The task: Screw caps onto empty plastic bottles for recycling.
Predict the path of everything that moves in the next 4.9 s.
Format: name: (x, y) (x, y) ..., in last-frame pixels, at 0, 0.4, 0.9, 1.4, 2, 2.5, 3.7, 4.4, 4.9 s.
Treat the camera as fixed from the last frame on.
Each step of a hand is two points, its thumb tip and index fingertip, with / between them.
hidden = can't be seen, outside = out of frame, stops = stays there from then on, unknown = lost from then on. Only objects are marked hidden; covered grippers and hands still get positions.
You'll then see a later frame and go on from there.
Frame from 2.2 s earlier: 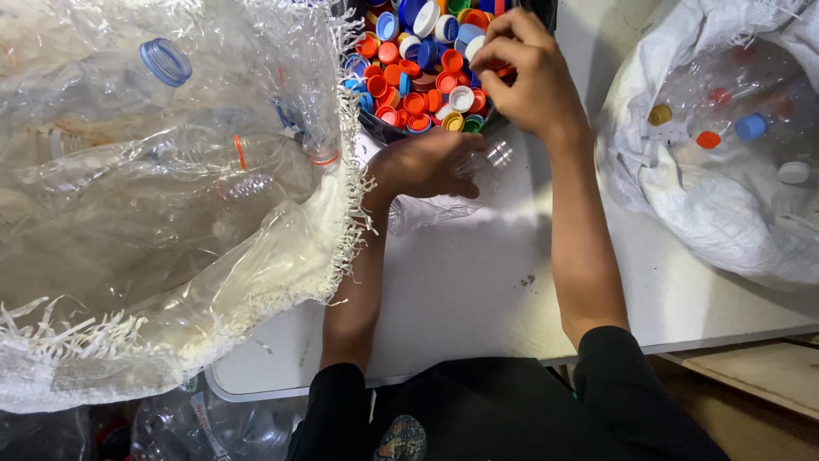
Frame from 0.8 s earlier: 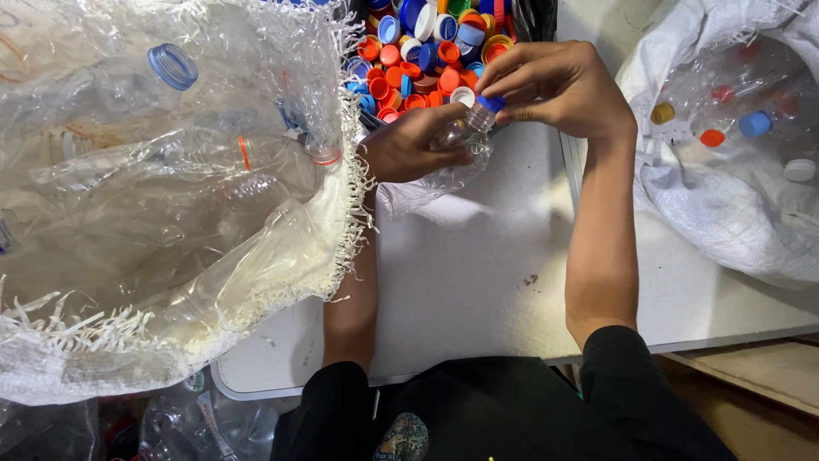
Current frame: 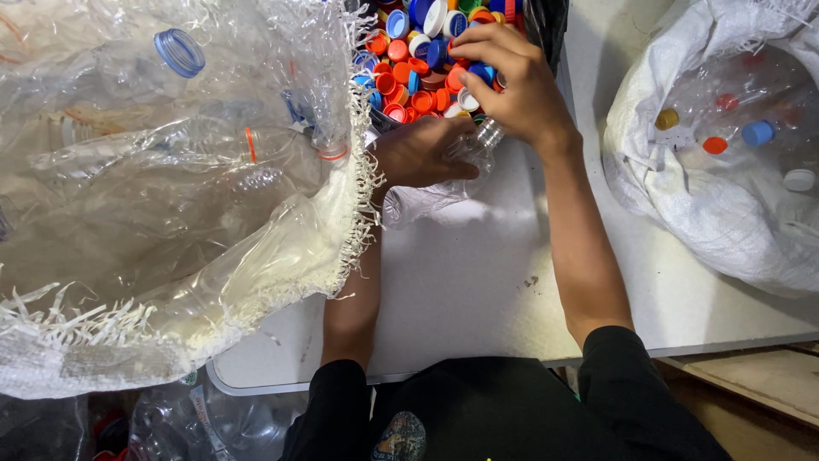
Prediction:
clear plastic bottle: (442, 177) (437, 176) (437, 169) (434, 139) (436, 140) (437, 142) (434, 145) (436, 142) (435, 137)
dark blue bottle cap: (481, 74) (450, 66) (478, 49) (478, 57) (478, 57) (478, 57) hidden hidden hidden
left hand: (475, 177)/(475, 140) (467, 174)/(462, 142) (467, 170)/(461, 139) (466, 136)/(454, 92) (466, 133)/(458, 95) (463, 135)/(453, 94) (461, 136)/(454, 93) (460, 133)/(454, 95) (464, 128)/(452, 93)
right hand: (460, 76)/(455, 51) (444, 85)/(447, 63) (474, 65)/(483, 45) (530, 40)/(523, 5) (509, 62)/(515, 27) (505, 60)/(510, 20) (491, 73)/(492, 20) (529, 49)/(522, 35) (495, 29)/(490, 2)

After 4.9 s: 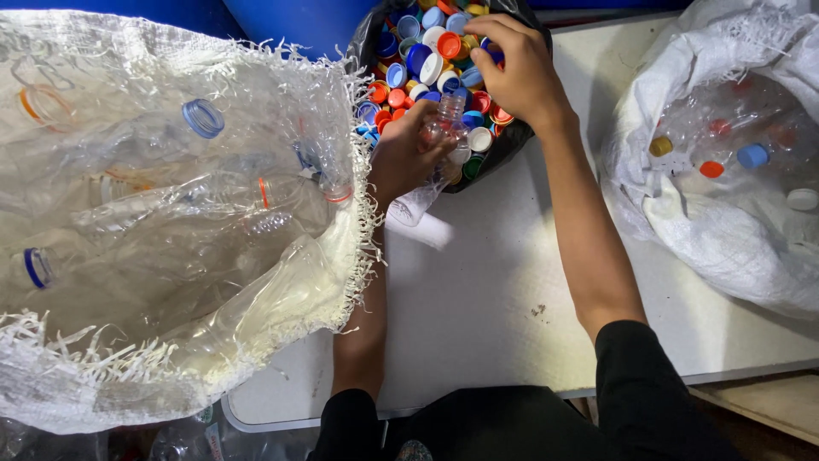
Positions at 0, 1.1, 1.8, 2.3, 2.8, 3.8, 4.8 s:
clear plastic bottle: (429, 154) (428, 148) (440, 163) (447, 144) (463, 166) (477, 149) (810, 136)
teal bottle cap: hidden (472, 96) (475, 113) (481, 137) (470, 106) (482, 109) outside
left hand: (455, 142)/(441, 111) (458, 142)/(445, 102) (468, 159)/(461, 114) (478, 155)/(470, 111) (486, 153)/(483, 110) (489, 140)/(476, 98) (782, 201)/outside
right hand: (476, 50)/(468, 27) (476, 109)/(466, 74) (474, 124)/(481, 99) (461, 179)/(464, 117) (458, 138)/(465, 90) (467, 137)/(464, 100) outside

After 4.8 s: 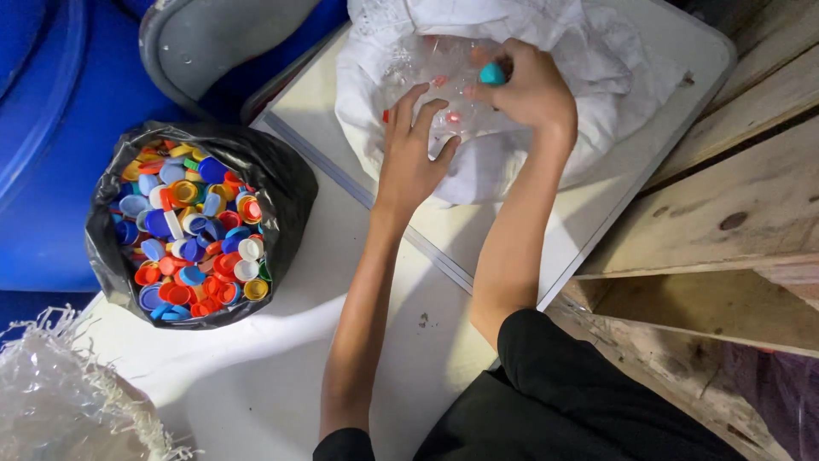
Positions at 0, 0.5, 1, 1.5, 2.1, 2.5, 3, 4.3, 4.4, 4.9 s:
clear plastic bottle: (442, 79) (445, 124) (448, 161) stops
teal bottle cap: (493, 74) (480, 118) (469, 158) stops
clear bottle with orange neck ring: outside outside outside outside outside (123, 370) (205, 305) (192, 338) (193, 338) (216, 347)
orange bottle cap: hidden hidden hidden hidden hidden hidden hidden (134, 352) (130, 375) (143, 406)
left hand: (455, 143)/(445, 104) (452, 147)/(450, 127) (249, 245)/(188, 231) outside outside outside (213, 337)/(154, 322) (167, 352)/(136, 364) (174, 353)/(142, 363) (210, 365)/(164, 367)
right hand: (468, 96)/(485, 64) (474, 127)/(486, 94) (278, 220)/(250, 185) outside outside (126, 415)/(102, 384) (170, 332)/(147, 316) (146, 367)/(101, 354) (146, 392)/(94, 376) (170, 423)/(115, 404)

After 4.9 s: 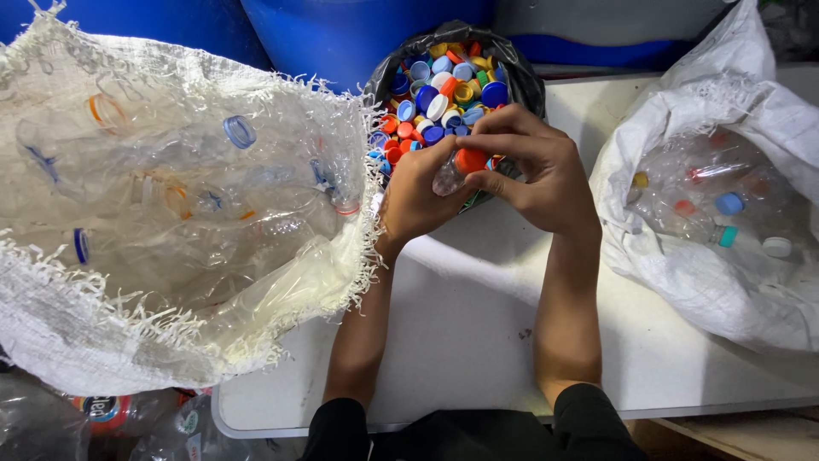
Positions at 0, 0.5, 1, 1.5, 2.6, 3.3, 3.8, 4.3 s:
clear bottle with orange neck ring: (449, 177) (460, 175) (465, 169) (454, 224) (479, 184) (707, 188) (712, 203) hidden
orange bottle cap: (471, 160) (482, 152) (487, 145) (483, 211) (506, 157) outside (797, 218) hidden
left hand: (482, 181)/(462, 153) (494, 177)/(483, 142) (491, 165)/(477, 133) (489, 261)/(496, 218) (503, 191)/(486, 152) (677, 203)/(676, 158) (697, 215)/(722, 157) (650, 198)/(674, 156)
right hand: (466, 187)/(464, 141) (473, 171)/(485, 133) (470, 168)/(484, 134) (451, 217)/(498, 196) (480, 151)/(518, 163) (780, 209)/(816, 188) (754, 213)/(777, 209) (712, 167)/(727, 153)

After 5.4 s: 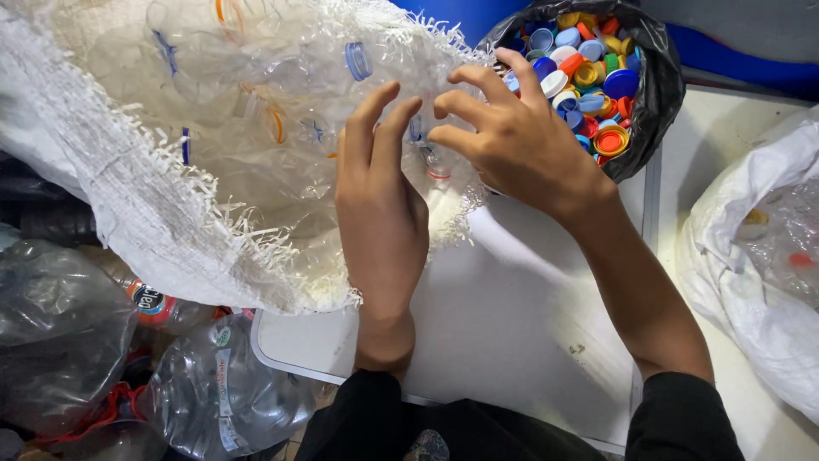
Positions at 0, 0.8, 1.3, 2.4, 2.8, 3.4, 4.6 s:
clear bottle with red neck ring: (438, 128) (596, 132) (519, 105) (549, 147) (552, 159) (558, 162) (713, 209)
orange bottle cap: hidden hidden hidden (611, 107) (621, 121) (618, 123) outside
left hand: (392, 172)/(411, 97) (623, 143)/(633, 107) (550, 93)/(551, 78) (585, 133)/(590, 108) (599, 154)/(598, 117) (606, 162)/(598, 116) (760, 248)/(794, 189)
right hand: (467, 141)/(440, 135) (616, 138)/(646, 101) (552, 159)/(546, 133) (610, 121)/(613, 103) (613, 133)/(623, 107) (600, 131)/(611, 132) outside

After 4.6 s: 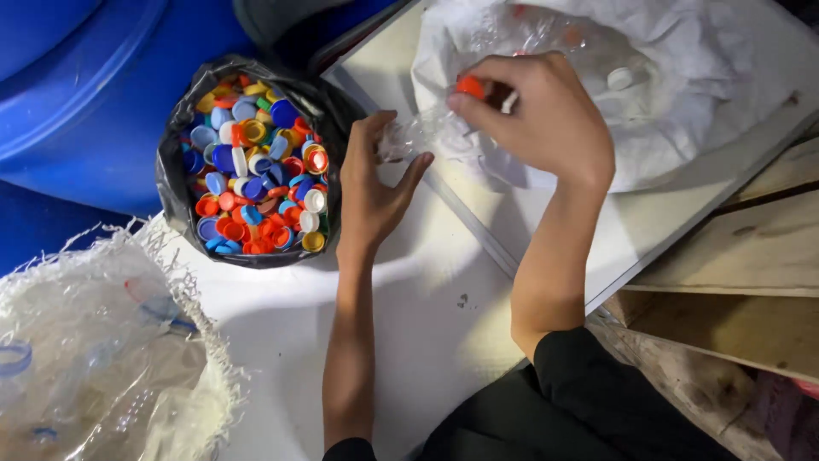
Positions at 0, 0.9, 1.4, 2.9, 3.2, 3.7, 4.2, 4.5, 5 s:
clear bottle with red neck ring: (420, 128) (524, 48) hidden hidden hidden hidden hidden hidden hidden
orange bottle cap: (470, 87) hidden hidden (492, 123) stops
clear bottle with blue neck ring: outside outside outside (366, 240) (312, 221) (267, 226) (279, 224) (301, 221) (323, 236)
light blue bottle cap: hidden hidden hidden hidden hidden hidden (247, 233) (252, 226) (271, 263)
left hand: (435, 160)/(395, 115) (512, 46)/outside (207, 361)/(102, 376) (361, 313)/(288, 261) (296, 275)/(226, 247) (252, 258)/(180, 250) (263, 270)/(195, 257) (290, 279)/(218, 244) (253, 285)/(277, 259)
right hand: (451, 109)/(464, 95) (553, 13)/(559, 11) (199, 252)/(197, 242) (368, 280)/(316, 268) (279, 211)/(251, 201) (278, 260)/(251, 246) (254, 246)/(231, 225) (271, 244)/(253, 226) (294, 266)/(251, 254)

